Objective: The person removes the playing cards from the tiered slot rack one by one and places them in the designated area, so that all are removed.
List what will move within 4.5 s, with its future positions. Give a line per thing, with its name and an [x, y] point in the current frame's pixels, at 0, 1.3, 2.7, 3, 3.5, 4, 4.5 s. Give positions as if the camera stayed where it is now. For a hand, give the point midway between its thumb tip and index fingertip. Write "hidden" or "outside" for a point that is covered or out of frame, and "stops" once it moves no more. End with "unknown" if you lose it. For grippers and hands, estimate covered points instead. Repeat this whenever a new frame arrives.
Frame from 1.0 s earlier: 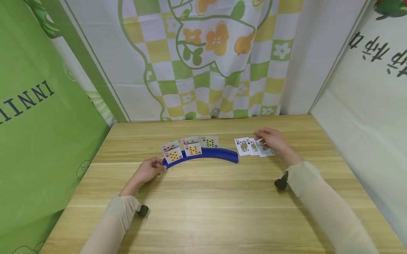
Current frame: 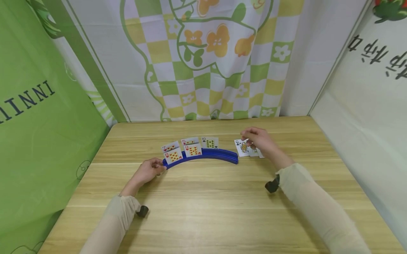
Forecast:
ten of spades playing card: [210, 144] [210, 144] [210, 144] [211, 143] [214, 141] [219, 141] [225, 141]
right hand: [244, 134] [231, 137] [220, 140] [221, 138] [224, 133] [228, 132] [234, 131]

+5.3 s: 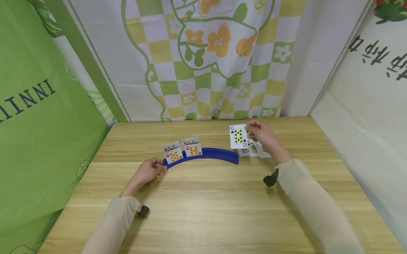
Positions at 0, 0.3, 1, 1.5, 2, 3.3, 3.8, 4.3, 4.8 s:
ten of spades playing card: [238, 137] [244, 135] [258, 136] [265, 137] [271, 140] [272, 149] stops
right hand: [248, 127] [253, 126] [267, 126] [274, 128] [279, 130] [283, 137] [275, 133] [260, 133] [249, 134]

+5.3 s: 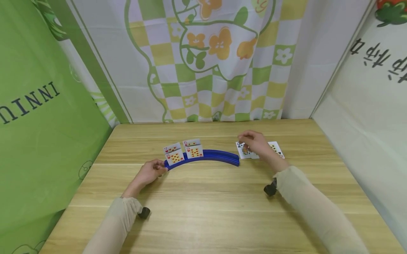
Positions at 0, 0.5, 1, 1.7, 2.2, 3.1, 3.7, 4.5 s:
nine of hearts playing card: [195, 152] [195, 152] [195, 152] [195, 152] [195, 152] [195, 153] [196, 152] [205, 152]
right hand: [241, 137] [235, 138] [227, 141] [219, 143] [211, 145] [205, 146] [205, 148] [214, 143]

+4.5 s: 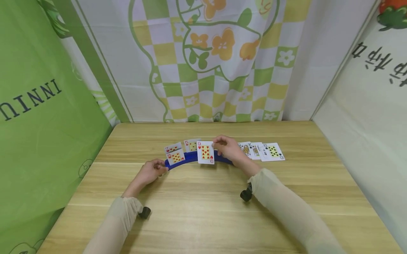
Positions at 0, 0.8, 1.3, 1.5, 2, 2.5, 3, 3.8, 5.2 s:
nine of hearts playing card: [205, 152] [216, 152] [223, 152] [226, 152] [234, 152] [240, 153] [249, 155] [251, 163] [248, 169]
right hand: [215, 144] [225, 142] [232, 142] [235, 142] [243, 142] [249, 142] [258, 145] [258, 153] [256, 153]

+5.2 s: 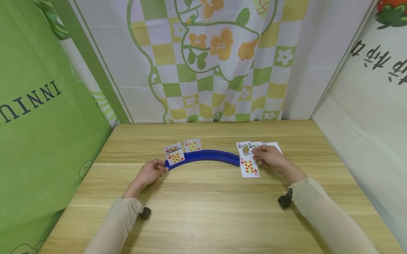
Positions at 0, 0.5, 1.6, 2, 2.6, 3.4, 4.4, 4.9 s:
right hand: [255, 152] [250, 149] [235, 145] [229, 143] [221, 143] [210, 141] [203, 140] [203, 138]

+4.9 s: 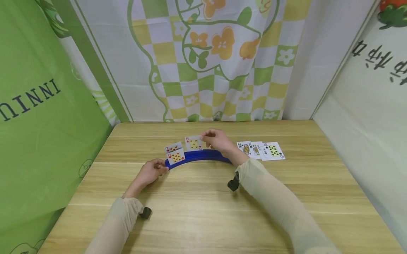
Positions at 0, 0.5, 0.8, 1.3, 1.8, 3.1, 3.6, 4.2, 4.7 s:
five of diamonds playing card: [194, 144] [201, 145] [206, 146] [217, 147] [225, 148] [246, 153] [253, 156] [259, 163] [260, 167]
right hand: [204, 137] [209, 136] [214, 136] [224, 136] [233, 137] [254, 141] [261, 146] [265, 151] [271, 155]

